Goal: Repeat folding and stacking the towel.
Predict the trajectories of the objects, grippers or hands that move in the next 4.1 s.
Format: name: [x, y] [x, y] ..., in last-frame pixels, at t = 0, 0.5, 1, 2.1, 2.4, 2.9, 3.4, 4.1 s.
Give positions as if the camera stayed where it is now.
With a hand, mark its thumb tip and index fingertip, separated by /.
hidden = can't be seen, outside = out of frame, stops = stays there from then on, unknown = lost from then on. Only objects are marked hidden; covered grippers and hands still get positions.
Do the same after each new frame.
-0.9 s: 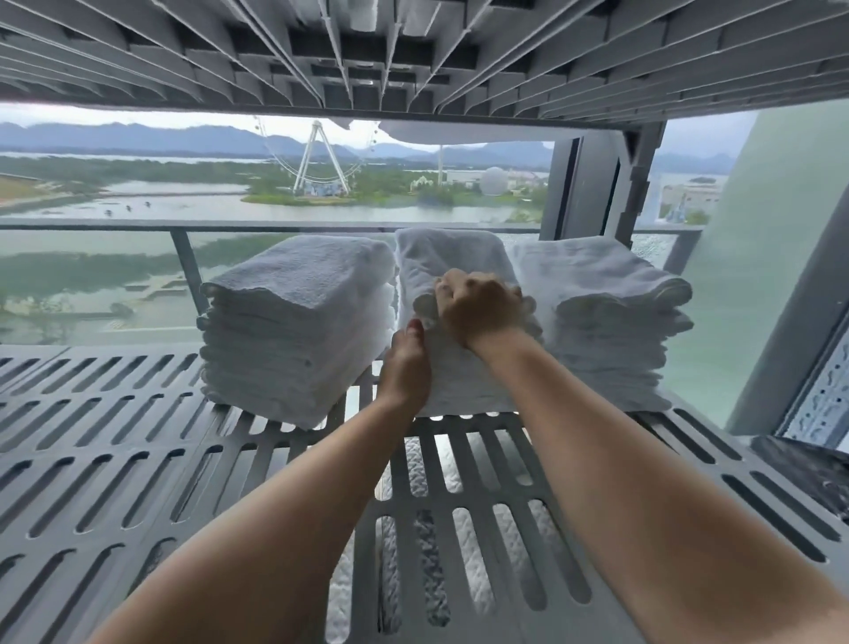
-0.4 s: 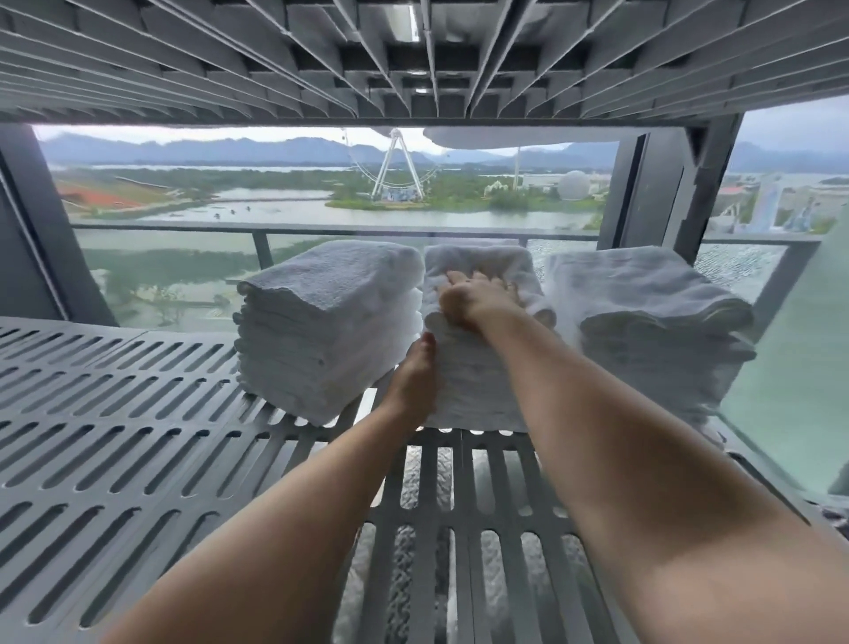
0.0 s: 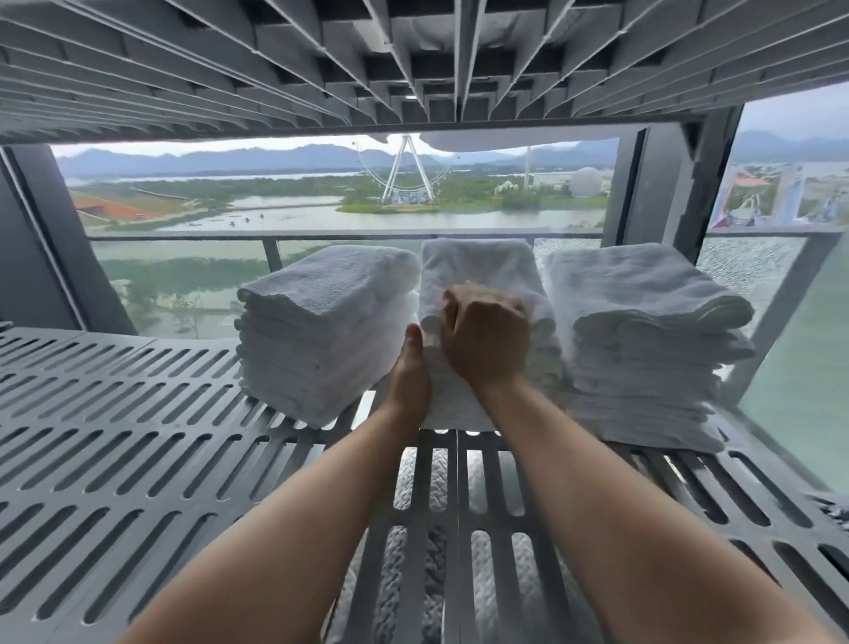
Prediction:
left hand: [410, 325]/[440, 336] [415, 332]/[439, 349] [302, 306]/[305, 310] [264, 285]/[303, 331] [284, 299]/[324, 330] [293, 303]/[328, 326] [307, 300]/[337, 323] [301, 312]/[338, 333]
right hand: [454, 297]/[464, 308] [456, 313]/[461, 307] [419, 285]/[436, 267] [320, 275]/[344, 269] [315, 279]/[339, 266] [314, 285]/[333, 272] [329, 283]/[346, 284] [311, 329]/[336, 307]

